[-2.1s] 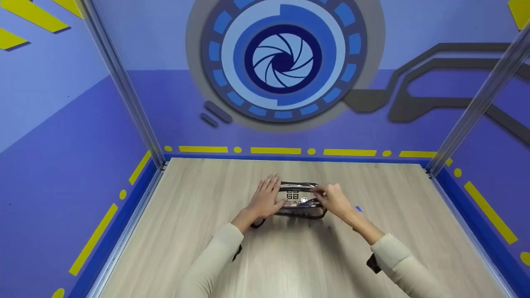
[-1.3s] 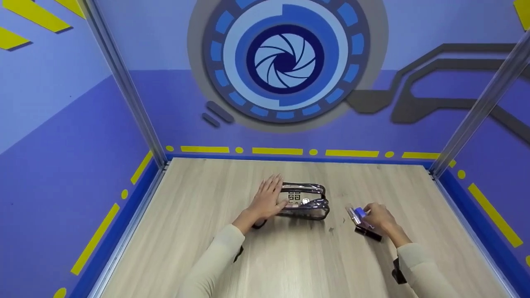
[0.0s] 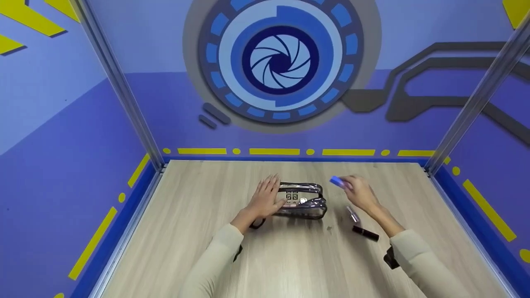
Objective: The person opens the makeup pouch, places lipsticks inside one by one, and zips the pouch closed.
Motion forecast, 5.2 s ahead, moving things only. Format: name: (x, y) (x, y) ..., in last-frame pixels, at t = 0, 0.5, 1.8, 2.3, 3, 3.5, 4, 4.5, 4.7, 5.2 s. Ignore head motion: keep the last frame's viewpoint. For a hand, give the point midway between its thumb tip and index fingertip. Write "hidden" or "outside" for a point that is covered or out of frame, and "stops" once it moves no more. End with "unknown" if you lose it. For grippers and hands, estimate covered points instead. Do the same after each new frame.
blue-capped lipstick: (340, 183) (312, 195) hidden hidden hidden hidden hidden hidden hidden hidden
silver-pink lipstick: (354, 215) (354, 215) (354, 215) (354, 215) (350, 210) (342, 189) (316, 187) (303, 199) hidden hidden
right hand: (343, 185) (319, 193) (313, 191) (352, 209) (353, 214) (347, 193) (320, 188) (311, 197) (314, 195) (352, 208)

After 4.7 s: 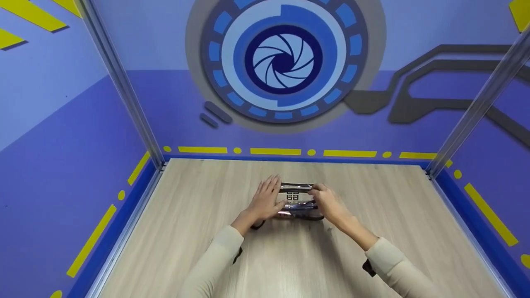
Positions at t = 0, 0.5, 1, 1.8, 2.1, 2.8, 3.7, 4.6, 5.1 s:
black lipstick: (363, 235) (363, 235) (364, 234) (349, 200) (327, 191) (301, 202) hidden hidden hidden
right hand: (315, 196) (352, 210) (368, 237) (352, 205) (331, 194) (304, 205) (334, 198) (328, 211) (331, 205)

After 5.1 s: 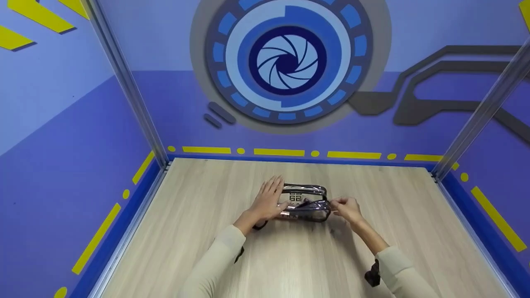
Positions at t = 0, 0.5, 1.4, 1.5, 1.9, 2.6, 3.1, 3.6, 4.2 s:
right hand: (334, 207) (334, 205) (321, 200) (319, 200) (312, 200) (324, 194) (324, 199) stops

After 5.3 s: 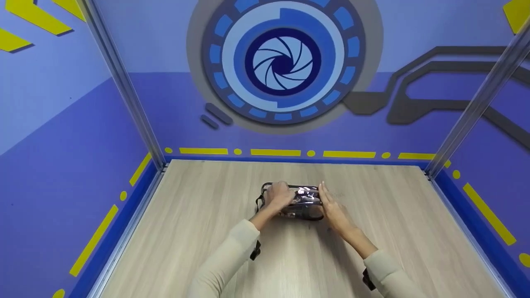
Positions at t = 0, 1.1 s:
left hand: (289, 197) (257, 195)

